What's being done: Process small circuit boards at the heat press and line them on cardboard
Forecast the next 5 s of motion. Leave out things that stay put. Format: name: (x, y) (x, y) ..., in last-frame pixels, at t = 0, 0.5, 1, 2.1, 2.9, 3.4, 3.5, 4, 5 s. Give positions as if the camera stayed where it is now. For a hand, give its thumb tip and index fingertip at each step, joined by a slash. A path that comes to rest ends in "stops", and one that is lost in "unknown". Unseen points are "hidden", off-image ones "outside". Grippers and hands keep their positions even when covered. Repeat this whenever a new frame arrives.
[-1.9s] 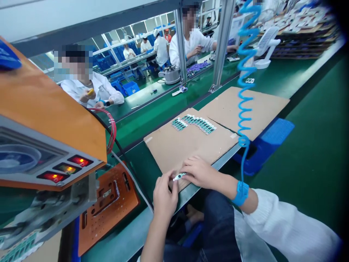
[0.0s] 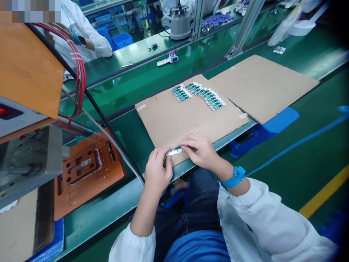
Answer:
right hand: (183, 145)/(177, 148) (183, 146)/(176, 148) (182, 146)/(177, 148) (178, 152)/(173, 152) (177, 153)/(172, 153) (178, 153)/(172, 154) (178, 153)/(172, 154) (177, 153)/(172, 154) (173, 153)/(174, 156)

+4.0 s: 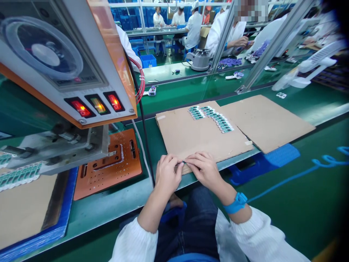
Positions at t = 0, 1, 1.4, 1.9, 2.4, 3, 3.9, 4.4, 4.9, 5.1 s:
small white and green circuit board: (182, 162) (181, 163) (186, 162) (185, 161) (175, 183) (126, 194) (128, 190) (130, 190) stops
left hand: (182, 163)/(183, 165) (179, 165)/(180, 161) (180, 163)/(181, 165) (181, 164)/(181, 164) (167, 176)/(172, 189) (117, 192)/(129, 201) (118, 189)/(128, 200) (118, 188)/(130, 196) (121, 188)/(130, 199) (120, 188)/(130, 199)
right hand: (188, 162)/(183, 162) (184, 162)/(185, 165) (190, 162)/(186, 159) (191, 163)/(188, 162) (181, 179)/(180, 187) (122, 191)/(133, 204) (126, 190)/(133, 198) (133, 194)/(135, 187) (136, 197)/(128, 204) (136, 195)/(131, 201)

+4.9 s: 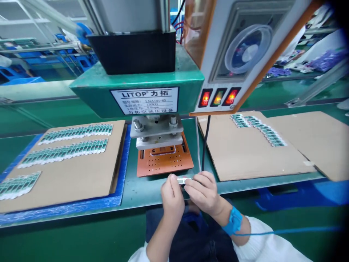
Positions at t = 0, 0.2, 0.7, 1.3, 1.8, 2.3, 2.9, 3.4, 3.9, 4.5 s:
small white and green circuit board: (182, 180) (181, 179) (182, 181) (181, 181) (181, 181) (181, 182) (181, 182) (180, 179) (176, 153) (170, 152)
left hand: (173, 175)/(178, 188) (172, 175)/(178, 189) (173, 176)/(179, 189) (173, 176)/(180, 188) (173, 176)/(179, 188) (173, 176)/(179, 189) (174, 176)/(179, 189) (172, 176)/(178, 186) (168, 181)/(182, 177) (172, 179)/(185, 183)
right hand: (189, 188)/(181, 192) (189, 186)/(183, 190) (189, 186)/(184, 188) (188, 189)/(183, 189) (188, 184)/(183, 188) (188, 188)/(182, 190) (187, 187)/(182, 190) (187, 185)/(182, 183) (182, 154)/(179, 155) (167, 156)/(165, 146)

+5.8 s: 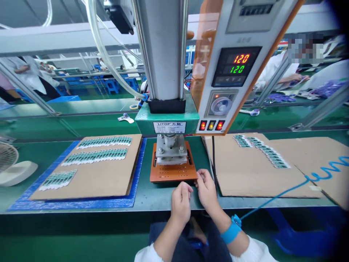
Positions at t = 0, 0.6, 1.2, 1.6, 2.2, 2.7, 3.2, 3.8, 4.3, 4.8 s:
small white and green circuit board: hidden hidden hidden hidden (167, 162) (187, 179) (190, 188) (187, 187) (187, 186) (190, 190)
left hand: (185, 183)/(192, 194) (187, 183)/(190, 195) (187, 184)/(189, 195) (188, 184)/(190, 195) (168, 169)/(171, 169) (180, 179)/(185, 176) (188, 190)/(189, 183) (187, 189)/(188, 183) (185, 188)/(185, 184) (188, 190)/(188, 189)
right hand: (197, 172)/(196, 175) (197, 173)/(195, 176) (197, 173)/(195, 177) (201, 172)/(199, 182) (198, 180)/(198, 198) (201, 183)/(195, 201) (196, 180)/(199, 198) (194, 182)/(198, 198) (200, 181)/(198, 193) (196, 190)/(192, 193)

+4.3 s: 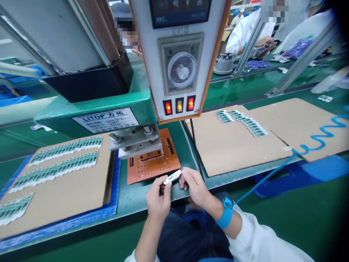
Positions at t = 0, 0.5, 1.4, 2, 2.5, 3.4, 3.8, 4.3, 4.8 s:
right hand: (183, 171)/(183, 184) (180, 182)/(175, 187) (179, 178)/(177, 186) (178, 177)/(178, 184) (178, 177)/(178, 184) (179, 177)/(178, 185) (179, 178)/(177, 183) (179, 178)/(176, 184) (179, 178)/(176, 180)

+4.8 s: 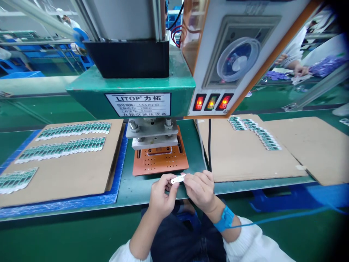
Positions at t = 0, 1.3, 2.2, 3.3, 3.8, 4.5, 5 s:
left hand: (176, 182)/(178, 180) (177, 180)/(178, 176) (177, 180)/(179, 176) (169, 175)/(171, 190) (169, 177)/(171, 192) stops
right hand: (186, 177)/(183, 180) (183, 175)/(188, 189) (184, 177)/(191, 187) (179, 184)/(187, 183) (181, 185)/(179, 192) stops

